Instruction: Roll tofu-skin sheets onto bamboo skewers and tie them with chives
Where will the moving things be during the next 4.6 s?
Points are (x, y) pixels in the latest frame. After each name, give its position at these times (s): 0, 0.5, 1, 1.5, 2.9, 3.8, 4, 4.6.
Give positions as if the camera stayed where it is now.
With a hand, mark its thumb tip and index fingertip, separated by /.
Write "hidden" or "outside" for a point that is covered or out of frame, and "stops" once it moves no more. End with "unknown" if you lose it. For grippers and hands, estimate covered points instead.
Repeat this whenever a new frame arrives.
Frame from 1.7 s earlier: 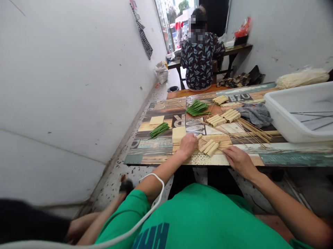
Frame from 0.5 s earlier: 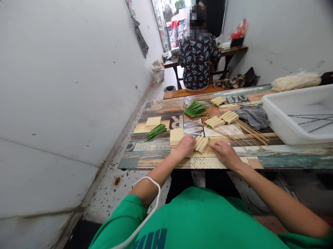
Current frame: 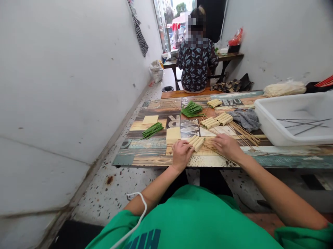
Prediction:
left hand: (193, 147)/(192, 147) (194, 150)/(193, 147) (193, 148)/(193, 147) (191, 148)/(191, 146) (193, 147)/(194, 144) (194, 148)/(198, 148) stops
right hand: (212, 143)/(211, 144) (198, 146)/(196, 148) (197, 147)/(196, 148) (194, 147)/(193, 148) (201, 147)/(197, 147) (201, 147)/(196, 147) (199, 142)/(198, 145) (197, 143)/(197, 145)

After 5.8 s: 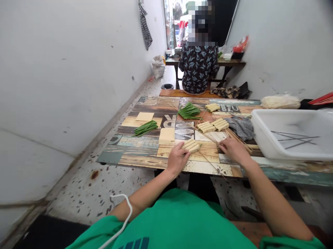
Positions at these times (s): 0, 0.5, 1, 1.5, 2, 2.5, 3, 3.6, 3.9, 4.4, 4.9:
bamboo skewer: hidden (218, 141) (210, 142) (212, 165) (212, 165) (208, 168) (207, 167) (205, 166) (204, 166) (204, 165) (202, 163)
right hand: (220, 143)/(221, 145) (219, 142)/(219, 144) (214, 142)/(215, 142) (232, 191)/(222, 178) (227, 192)/(219, 180) (227, 191)/(218, 178) (226, 190)/(216, 178) (222, 185)/(214, 175) (221, 183)/(213, 174) (218, 182)/(210, 173) (215, 179)/(208, 171)

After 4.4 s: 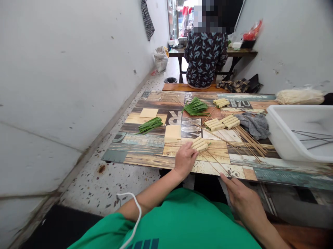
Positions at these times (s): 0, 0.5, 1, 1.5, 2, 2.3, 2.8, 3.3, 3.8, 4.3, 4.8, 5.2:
tofu-skin rolls on a skewer: (200, 145) (200, 145) (200, 144) (200, 143) (199, 144) (198, 146) (200, 144) (200, 146) (223, 116) stops
bamboo skewer: (212, 166) (210, 164) (209, 162) (207, 159) (207, 158) (212, 160) (212, 157) (214, 156) (234, 128) hidden hidden hidden
left hand: (197, 152)/(198, 153) (197, 151)/(198, 153) (197, 151)/(197, 153) (197, 151)/(198, 153) (197, 151)/(198, 152) (192, 148)/(192, 141) (201, 157)/(200, 144) (194, 154)/(191, 140) (154, 142)/(156, 137) (161, 145)/(162, 142) (161, 146)/(164, 142) (162, 145)/(163, 138)
right hand: (229, 185)/(220, 175) (226, 182)/(217, 172) (223, 178)/(215, 170) (219, 173)/(211, 165) (218, 170)/(210, 162) (222, 169)/(221, 169) (220, 165)/(217, 166) (225, 163)/(225, 168) (239, 127)/(239, 128) (213, 137)/(213, 138) (174, 137)/(176, 140) (176, 134)/(176, 136)

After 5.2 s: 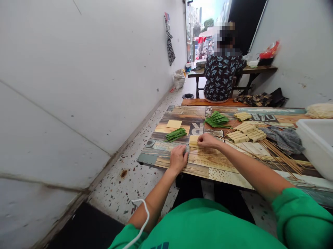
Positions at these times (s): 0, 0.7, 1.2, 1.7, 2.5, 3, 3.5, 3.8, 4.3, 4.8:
tofu-skin sheet: (194, 141) (201, 156) stops
small bunch of chives: hidden hidden hidden hidden hidden hidden (188, 130) (193, 134) (198, 136) (199, 138)
left hand: (187, 152)/(188, 147) (200, 175)/(203, 167) (203, 177)/(204, 168) (172, 145)/(175, 141) (175, 132)/(178, 131) (174, 136)/(176, 136) (186, 133)/(187, 130) (187, 133)/(187, 135) (190, 134)/(190, 137) (197, 139)/(202, 138)

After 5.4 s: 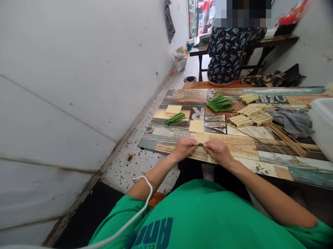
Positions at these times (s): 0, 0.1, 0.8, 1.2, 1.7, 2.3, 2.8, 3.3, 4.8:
left hand: (199, 145)/(200, 145) (199, 147)/(200, 148) (201, 152)/(200, 149) (200, 149)/(199, 150) (200, 149)/(200, 150) (200, 150)/(200, 149) (200, 148)/(198, 150) (199, 146)/(198, 148) (199, 145)/(197, 149)

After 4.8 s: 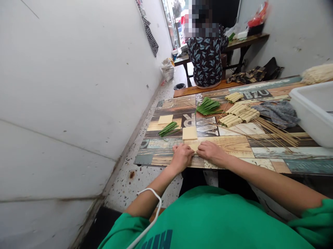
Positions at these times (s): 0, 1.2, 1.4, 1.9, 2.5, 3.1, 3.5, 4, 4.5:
bamboo skewer: hidden hidden hidden hidden (235, 130) (228, 141) (220, 153) (218, 152) (217, 152)
left hand: (194, 152)/(193, 156) (193, 145)/(194, 146) (195, 147)/(195, 146) (196, 145)/(194, 147) (195, 144)/(194, 147) (197, 145)/(197, 146) (198, 145)/(196, 149) stops
right hand: (196, 153)/(200, 155) (196, 146)/(198, 147) (195, 145)/(197, 146) (236, 133)/(236, 134) (240, 134)/(238, 134) (241, 145)/(235, 143) (243, 165)/(231, 159) (243, 165)/(230, 158) (238, 164)/(228, 157)

